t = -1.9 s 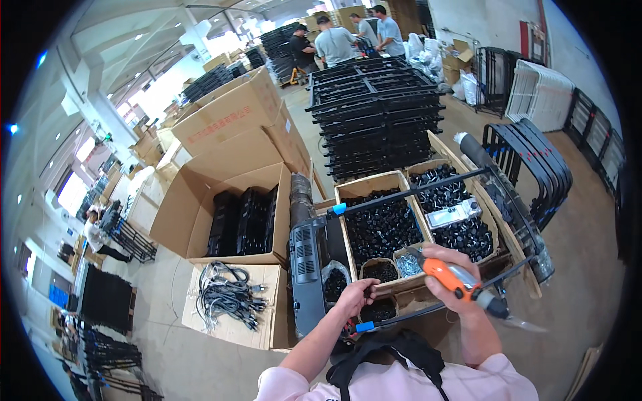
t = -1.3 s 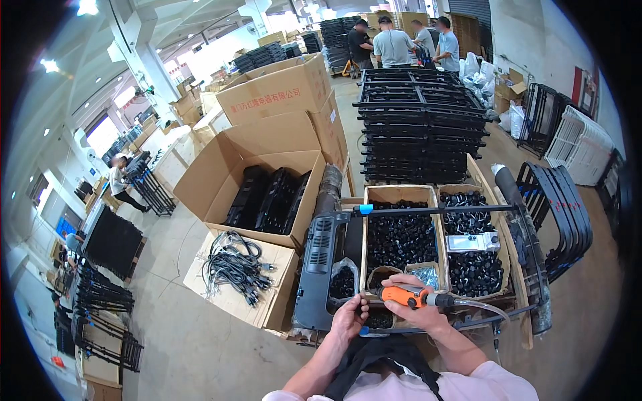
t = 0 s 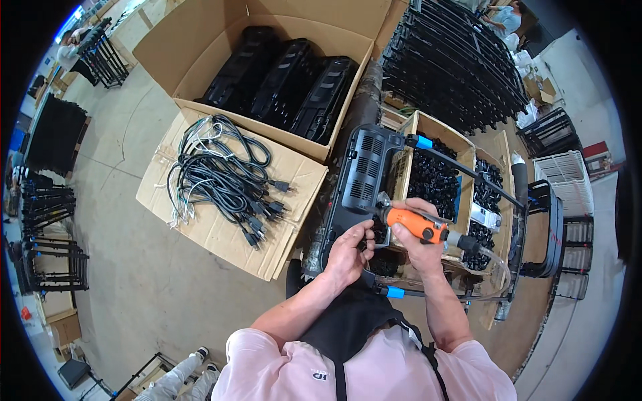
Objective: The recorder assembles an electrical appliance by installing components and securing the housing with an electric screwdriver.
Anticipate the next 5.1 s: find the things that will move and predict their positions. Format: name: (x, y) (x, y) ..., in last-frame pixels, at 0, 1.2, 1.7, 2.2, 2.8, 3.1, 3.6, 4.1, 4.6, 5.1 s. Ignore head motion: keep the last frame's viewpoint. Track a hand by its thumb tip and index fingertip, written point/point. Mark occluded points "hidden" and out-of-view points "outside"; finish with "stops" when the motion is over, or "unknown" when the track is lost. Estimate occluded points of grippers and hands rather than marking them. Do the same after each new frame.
orange power screwdriver: (421, 227) (380, 190) (372, 187) (371, 183) (405, 211) (438, 267) (445, 309) (434, 319) (431, 316) (434, 309)
handful of small black screws: (363, 244) hidden hidden hidden (347, 271) (364, 281) (374, 304) (372, 309) (370, 307) hidden
left hand: (357, 224)/(368, 224) (342, 213)/(336, 200) (341, 211)/(336, 199) (333, 237)/(339, 235) (344, 252)/(354, 255) (366, 264)/(375, 263) (373, 284)/(381, 291) (371, 293)/(379, 296) (371, 289)/(379, 292) (363, 275)/(366, 266)
right hand: (395, 227)/(407, 202) (357, 198)/(362, 173) (350, 197)/(350, 175) (350, 196)/(351, 179) (378, 218)/(386, 189) (415, 270)/(427, 243) (428, 314)/(438, 292) (415, 324)/(424, 303) (410, 320)/(421, 299) (414, 310)/(426, 288)

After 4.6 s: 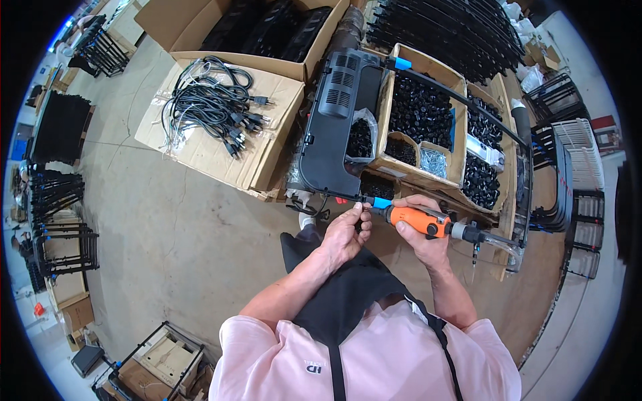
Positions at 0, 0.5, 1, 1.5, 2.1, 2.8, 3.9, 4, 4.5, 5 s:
orange power screwdriver: (423, 222) (426, 211) (408, 206) (382, 207) (397, 201) (383, 206) (353, 195) (351, 193) (352, 189) (363, 165)
handful of small black screws: (358, 226) hidden hidden hidden (333, 227) (334, 215) (339, 224) (337, 226) (318, 211) (319, 188)
left hand: (358, 204)/(367, 208) (347, 187)/(352, 179) (340, 189)/(353, 177) (342, 179)/(341, 184) (334, 204)/(342, 212) (327, 194)/(338, 196) (336, 206)/(347, 209) (337, 207)/(347, 211) (313, 185)/(324, 190) (312, 165)/(323, 168)
right hand: (399, 226)/(409, 199) (401, 212)/(413, 185) (381, 212)/(390, 185) (363, 213)/(363, 193) (369, 211)/(372, 185) (358, 216)/(360, 187) (334, 205)/(330, 185) (333, 203)/(329, 183) (334, 200)/(330, 177) (337, 177)/(341, 148)

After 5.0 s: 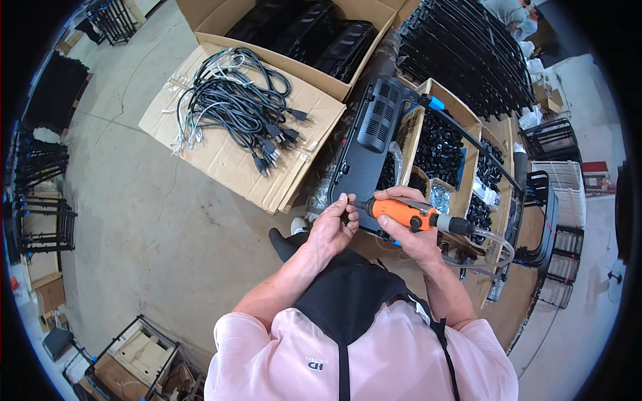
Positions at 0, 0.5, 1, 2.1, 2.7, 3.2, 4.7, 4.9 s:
orange power screwdriver: (409, 215) (405, 206) (380, 190) (361, 185) (365, 188) (425, 177) (446, 84) (446, 84)
handful of small black screws: (345, 218) (346, 210) (350, 221) hidden hidden (352, 189) (410, 136) (411, 135)
left hand: (341, 194)/(351, 198) (343, 189)/(353, 191) (348, 200)/(361, 206) (341, 204)/(346, 214) (330, 198)/(341, 206) (348, 165)/(358, 170) (409, 120)/(414, 124) (409, 115)/(414, 122)
right hand: (383, 221)/(389, 193) (378, 211)/(388, 183) (356, 196)/(362, 171) (342, 196)/(339, 178) (344, 197)/(343, 180) (398, 182)/(404, 154) (434, 88)/(435, 80) (432, 89)/(433, 83)

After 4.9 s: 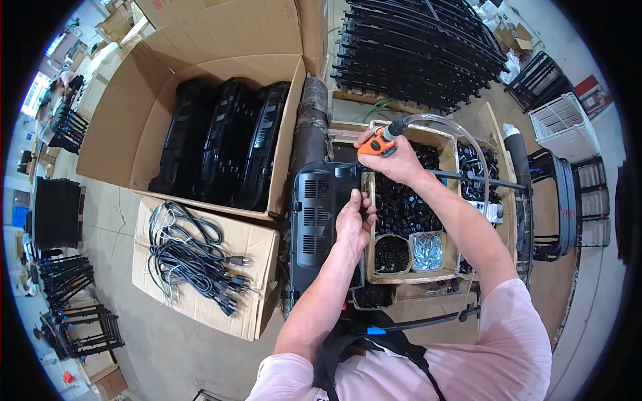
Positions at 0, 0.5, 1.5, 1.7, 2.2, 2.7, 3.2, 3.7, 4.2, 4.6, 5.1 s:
orange power screwdriver: (379, 141) (376, 141) (376, 141) (396, 138) (384, 150) (348, 133) (339, 135) (338, 135) (344, 164) (332, 174) (309, 173)
handful of small black screws: (364, 213) (360, 197) (365, 199) (359, 196) (349, 186) (358, 199) (354, 205) (352, 209) (329, 195) (322, 199) (318, 196)
left hand: (354, 191)/(364, 194) (348, 179)/(359, 178) (350, 179)/(361, 180) (344, 176)/(356, 175) (332, 170)/(342, 168) (348, 183)/(359, 179) (348, 186)/(353, 186) (340, 186)/(351, 190) (309, 182)/(319, 179) (303, 189)/(311, 182) (300, 189)/(309, 182)
right hand: (363, 159)/(363, 148) (362, 159)/(360, 140) (361, 159)/(357, 142) (371, 153)/(369, 130) (362, 164)/(360, 138) (335, 150)/(333, 128) (329, 155)/(328, 140) (329, 155)/(324, 137) (332, 180)/(326, 151) (324, 188)/(317, 158) (306, 184)/(300, 155)

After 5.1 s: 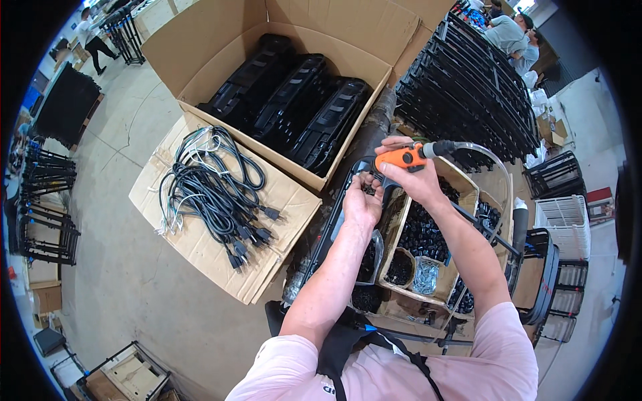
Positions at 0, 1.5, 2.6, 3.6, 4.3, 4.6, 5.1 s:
orange power screwdriver: (404, 157) (382, 151) outside (401, 310) stops
black metal frame with vented plastic housing: (331, 226) (331, 226) (331, 226) (331, 226) (314, 218) (317, 222) (306, 231)
handful of small black screws: (368, 187) (364, 267) hidden hidden hidden hidden hidden
left hand: (355, 175)/(366, 172) (360, 251)/(372, 251) (386, 325)/(380, 317) (380, 322)/(360, 321) (366, 347)/(357, 335) (351, 315)/(358, 315) (343, 333)/(352, 328)
right hand: (386, 167)/(388, 143) (364, 167)/(366, 153) (427, 400)/(435, 395) (377, 327)/(372, 330) (452, 204)/(453, 200) (450, 202)/(449, 202) (505, 203)/(503, 189)

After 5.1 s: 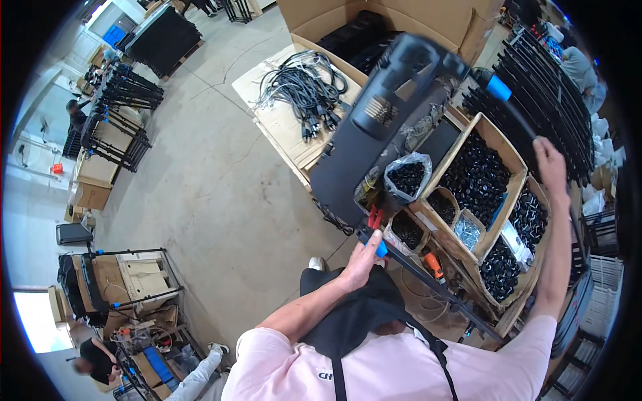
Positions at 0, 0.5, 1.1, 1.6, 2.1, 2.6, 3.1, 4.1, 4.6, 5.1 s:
black metal frame with vented plastic housing: (369, 122) (115, 67) (255, 25) (288, 73) (286, 139) (285, 138) (255, 141) hidden hidden hidden
black metal frame with plastic housing and red switch: hidden hidden hidden hidden hidden hidden hidden (581, 339) (580, 326) (576, 333)
left hand: (375, 232)/(384, 239) (173, 157)/(190, 150) (192, 113)/(198, 114) (195, 91)/(199, 92) (237, 110)/(236, 105) (237, 113)/(236, 115) (289, 221)/(289, 224) (392, 269)/(381, 268) (344, 285)/(333, 288) (324, 294)/(313, 295)

